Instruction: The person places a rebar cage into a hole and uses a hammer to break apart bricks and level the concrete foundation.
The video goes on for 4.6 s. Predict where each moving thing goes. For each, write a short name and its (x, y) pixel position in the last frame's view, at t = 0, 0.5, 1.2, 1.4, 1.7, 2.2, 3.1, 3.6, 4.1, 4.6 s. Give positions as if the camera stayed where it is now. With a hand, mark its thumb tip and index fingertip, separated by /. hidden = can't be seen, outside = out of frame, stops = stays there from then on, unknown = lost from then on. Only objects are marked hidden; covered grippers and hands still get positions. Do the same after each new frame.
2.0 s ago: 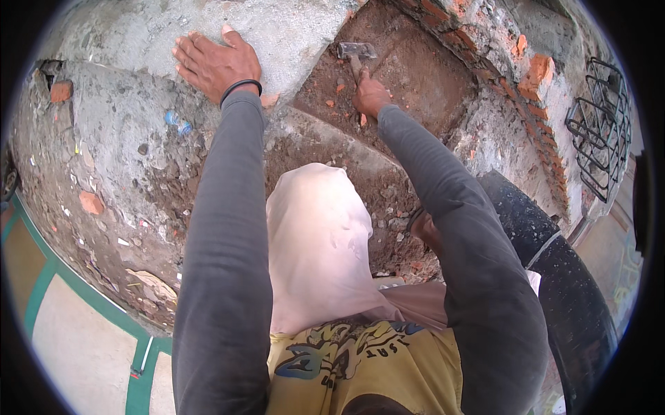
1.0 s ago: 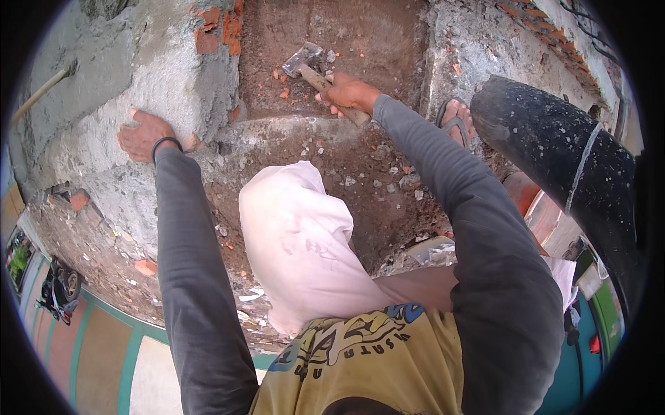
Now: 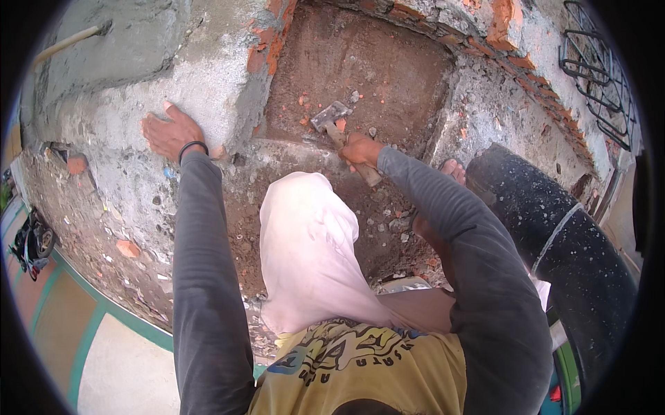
hammer with wooden handle: (339, 136) (372, 100) (336, 100) (362, 108) (391, 61) (379, 144) (472, 277) (486, 229) (466, 223) (578, 257)
left hand: (167, 105)/(147, 116) (174, 99)/(152, 110) (175, 99)/(152, 111) (177, 97)/(152, 109) (176, 97)/(154, 109) (171, 96)/(151, 107) (180, 95)/(156, 104) (197, 97)/(174, 99) unknown
right hand: (339, 146)/(350, 148) (358, 114)/(364, 117) (329, 113)/(340, 115) (362, 128)/(367, 127) (393, 85)/(404, 72) (390, 167)/(388, 167) (472, 290)/(467, 291) (479, 239)/(473, 241) (472, 230)/(468, 234) (577, 267)/(568, 255)

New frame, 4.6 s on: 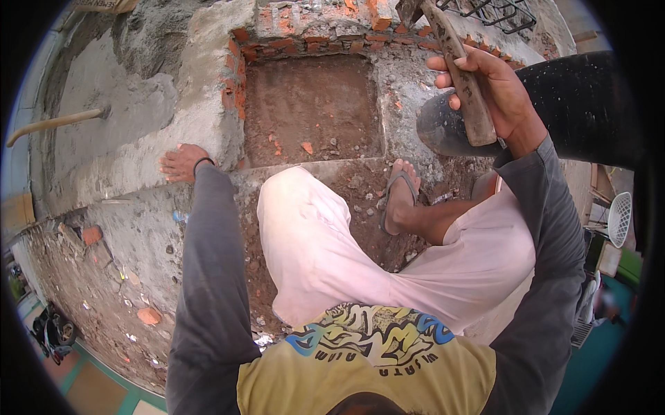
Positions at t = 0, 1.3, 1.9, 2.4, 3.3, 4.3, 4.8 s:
hammer with wooden handle: (450, 50) (412, 82) (411, 96) (418, 105) (415, 100) (398, 96) (412, 63)
right hand: (456, 53)/(447, 59) (420, 83)/(416, 90) (419, 97)/(417, 103) (432, 109)/(426, 111) (432, 110)/(425, 110) (393, 107)/(395, 110) (395, 78)/(397, 83)

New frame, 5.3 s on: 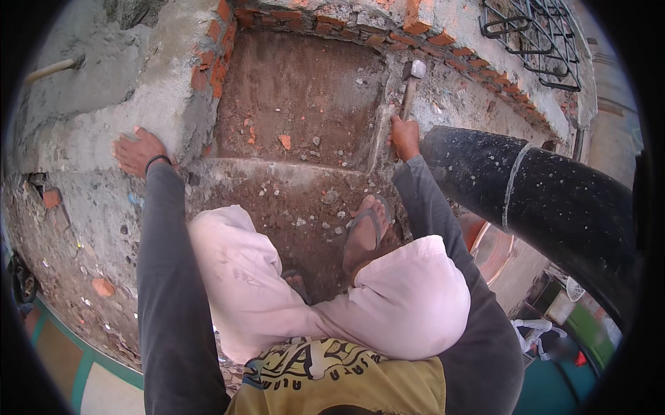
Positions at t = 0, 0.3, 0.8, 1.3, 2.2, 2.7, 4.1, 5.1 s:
hammer with wooden handle: (409, 95) (402, 92) (404, 95) (412, 89) (357, 82) (368, 86) (366, 64) (359, 79)
right hand: (392, 114)/(392, 120) (385, 115)/(385, 123) (395, 119)/(394, 123) (393, 110)/(394, 120) (341, 102)/(346, 111) (353, 101)/(355, 108) (346, 84)/(345, 90) (338, 85)/(332, 87)

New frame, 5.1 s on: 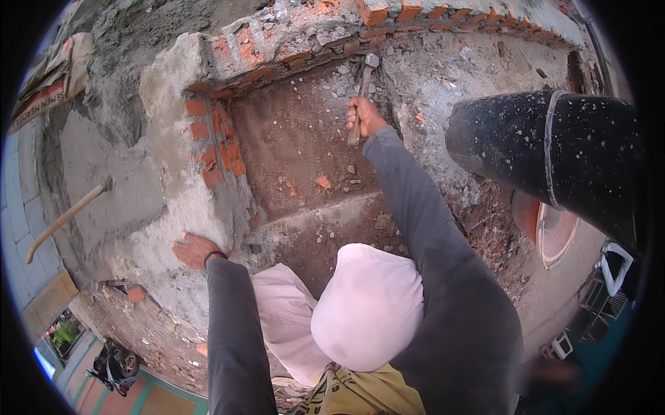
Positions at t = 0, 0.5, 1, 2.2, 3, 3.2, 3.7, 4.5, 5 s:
hammer with wooden handle: (364, 86) (384, 102) (365, 64) (386, 88) (382, 71) (407, 83) (398, 75) (370, 75) (376, 90)
right hand: (347, 102)/(343, 106) (392, 119)/(398, 124) (380, 99)/(391, 101) (390, 101)/(395, 105) (391, 94)/(398, 104) (401, 96)/(405, 106) (407, 99)/(413, 108) (368, 105)/(384, 108) (369, 106)/(379, 116)

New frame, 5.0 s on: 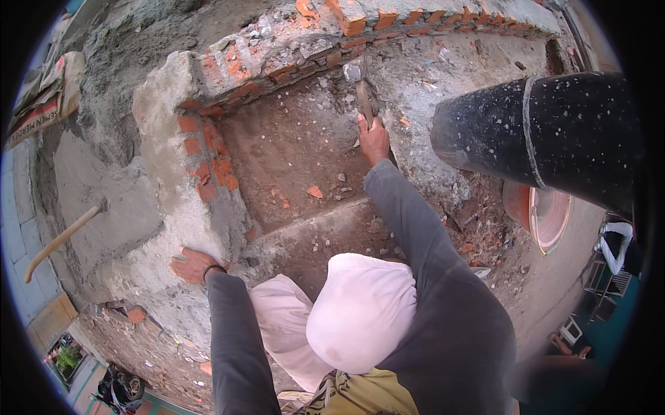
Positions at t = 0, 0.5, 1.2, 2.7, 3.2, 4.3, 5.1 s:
hammer with wooden handle: (363, 100) (361, 97) (356, 96) (355, 98) (377, 89) (351, 92) (349, 107)
right hand: (358, 116)/(368, 125) (356, 109)/(363, 124) (349, 111)/(361, 125) (356, 125)/(361, 124) (359, 117)/(363, 121) (350, 120)/(354, 121) (346, 141)/(346, 141)

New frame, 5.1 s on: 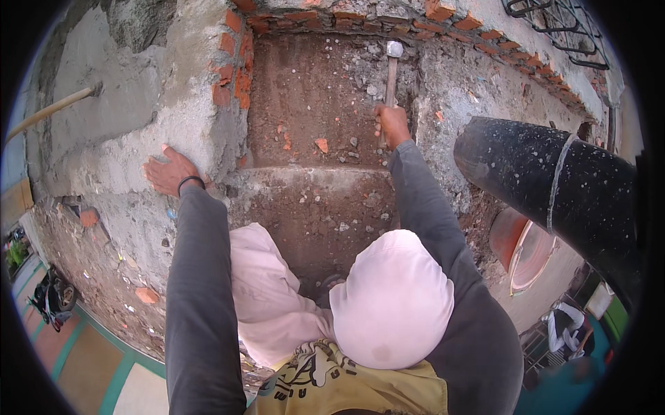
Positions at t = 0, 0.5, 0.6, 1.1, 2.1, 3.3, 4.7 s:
hammer with wooden handle: (392, 79) (392, 88) (409, 99) (395, 94) (363, 64) (396, 98) (405, 79)
right hand: (375, 108)/(375, 109) (376, 117)/(379, 120) (383, 116)/(384, 119) (384, 119)/(387, 121) (355, 100)/(365, 104) (379, 118)/(380, 124) (389, 98)/(391, 105)

